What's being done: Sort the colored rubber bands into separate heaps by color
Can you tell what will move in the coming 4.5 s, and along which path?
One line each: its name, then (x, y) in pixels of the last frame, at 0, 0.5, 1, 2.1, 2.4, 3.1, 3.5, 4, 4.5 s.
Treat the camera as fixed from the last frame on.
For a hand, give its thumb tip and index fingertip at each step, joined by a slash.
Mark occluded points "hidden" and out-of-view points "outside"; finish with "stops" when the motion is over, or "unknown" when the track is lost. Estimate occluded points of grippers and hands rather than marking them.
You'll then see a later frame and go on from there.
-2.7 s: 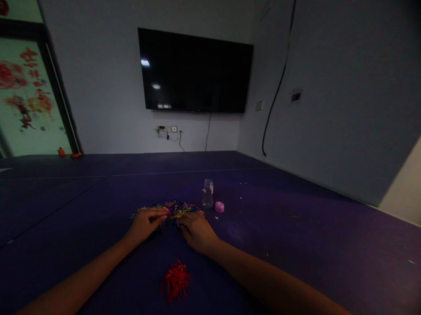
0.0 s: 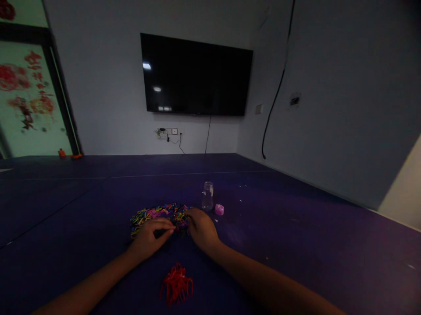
red rubber band: (174, 228) (176, 246) (173, 264) hidden hidden hidden hidden hidden hidden
left hand: (173, 230)/(177, 233) (177, 239)/(180, 245) (176, 238)/(186, 224) (177, 238)/(184, 225) (174, 231)/(176, 223) (172, 227)/(172, 219) (176, 235)/(182, 221) (175, 234)/(181, 225) (176, 236)/(184, 224)
right hand: (192, 220)/(182, 216) (203, 213)/(195, 204) (196, 217)/(185, 215) (196, 222)/(186, 223) (195, 221)/(185, 220) (193, 226)/(183, 226) (188, 230)/(176, 234) (188, 229)/(177, 231) (190, 229)/(178, 230)

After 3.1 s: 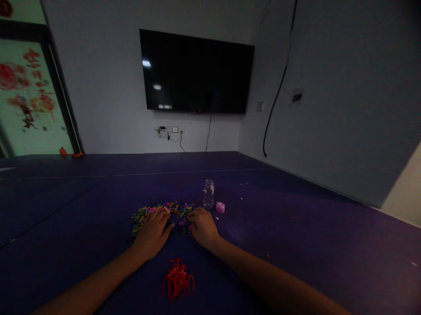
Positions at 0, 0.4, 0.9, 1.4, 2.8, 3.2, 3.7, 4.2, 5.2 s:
left hand: (173, 225)/(173, 216) (177, 232)/(183, 219) (176, 232)/(182, 223) (177, 233)/(185, 221) (176, 233)/(183, 224) (175, 233)/(181, 223) (172, 232)/(181, 223) (173, 230)/(177, 223) (175, 230)/(182, 229)
right hand: (194, 224)/(184, 224) (189, 228)/(177, 232) (189, 227)/(179, 228) (191, 226)/(180, 227) (188, 226)/(180, 223) (189, 224)/(180, 219) (187, 226)/(180, 223) (184, 226)/(176, 221) (183, 230)/(175, 218)

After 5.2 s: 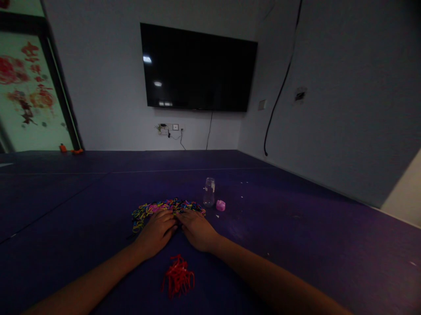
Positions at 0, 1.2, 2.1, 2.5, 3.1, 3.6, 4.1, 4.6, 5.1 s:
left hand: (175, 228)/(182, 226) (176, 229)/(185, 224) (189, 256)/(179, 276) (179, 230)/(183, 234) (174, 218)/(177, 212) (173, 218)/(178, 211) (169, 215)/(173, 209) (173, 224)/(178, 223) (173, 223)/(179, 220)
right hand: (183, 228)/(175, 216) (184, 227)/(174, 210) (193, 222)/(181, 216) (190, 221)/(178, 210) (188, 219)/(181, 212) (189, 218)/(180, 209) (192, 218)/(181, 209) (191, 221)/(179, 210) (191, 222)/(179, 211)

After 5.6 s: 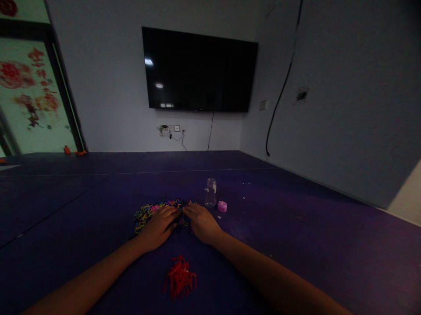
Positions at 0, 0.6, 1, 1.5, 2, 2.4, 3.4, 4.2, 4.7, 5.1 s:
red rubber band: hidden hidden hidden hidden (179, 211) (177, 214) (177, 245) (181, 264) (178, 261) (178, 261)
left hand: (175, 225)/(184, 215) (176, 223)/(181, 220) (175, 224)/(182, 219) (174, 220)/(184, 215) (174, 221)/(184, 215) (172, 219)/(178, 217) (176, 247)/(175, 244) (183, 262)/(177, 265) (179, 224)/(174, 248) (172, 215)/(176, 215)
right hand: (193, 223)/(181, 212) (192, 222)/(181, 213) (193, 222)/(181, 212) (192, 221)/(179, 212) (190, 221)/(177, 212) (189, 221)/(174, 216) (181, 252)/(183, 255) (181, 232)/(184, 254) (185, 231)/(187, 253) (195, 208)/(192, 213)

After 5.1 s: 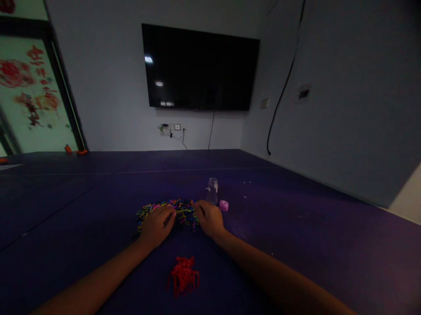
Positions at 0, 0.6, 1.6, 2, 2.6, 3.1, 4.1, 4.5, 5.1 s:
small bunch of red rubber bands: hidden hidden hidden hidden (185, 201) (187, 199) (185, 202) (179, 206) (175, 205)
right hand: (197, 207)/(194, 212) (193, 210)/(186, 211) (190, 213)/(181, 212) (189, 213)/(182, 212) (192, 207)/(181, 204) (194, 203)/(184, 202) (193, 207)/(182, 205) (187, 214)/(176, 211) (193, 206)/(184, 201)

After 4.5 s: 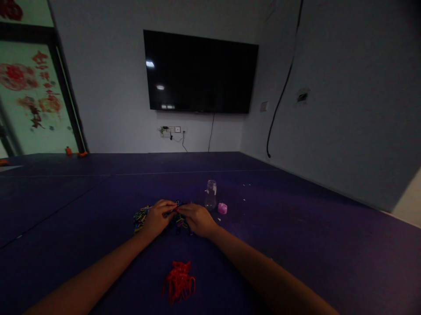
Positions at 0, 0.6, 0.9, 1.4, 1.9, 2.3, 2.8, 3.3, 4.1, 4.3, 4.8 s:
small bunch of red rubber bands: (177, 208) (173, 207) (172, 209) (174, 209) (177, 214) (175, 213) (171, 207) (173, 209) (184, 253) hidden hidden
left hand: (175, 211)/(179, 209) (172, 209)/(175, 210) (170, 211)/(174, 211) (171, 212)/(176, 213) (174, 217)/(179, 219) (173, 214)/(177, 217) (170, 208)/(172, 209) (171, 210)/(174, 212) (175, 255)/(187, 259) (181, 248)/(185, 241) (177, 217)/(184, 214)
right hand: (185, 217)/(174, 214) (191, 209)/(182, 204) (188, 215)/(179, 211) (189, 216)/(178, 216) (189, 217)/(179, 215) (189, 216)/(180, 215) (186, 218)/(175, 213) (184, 231)/(178, 243) (201, 210)/(195, 211) (199, 210)/(194, 212) (197, 212)/(192, 210)

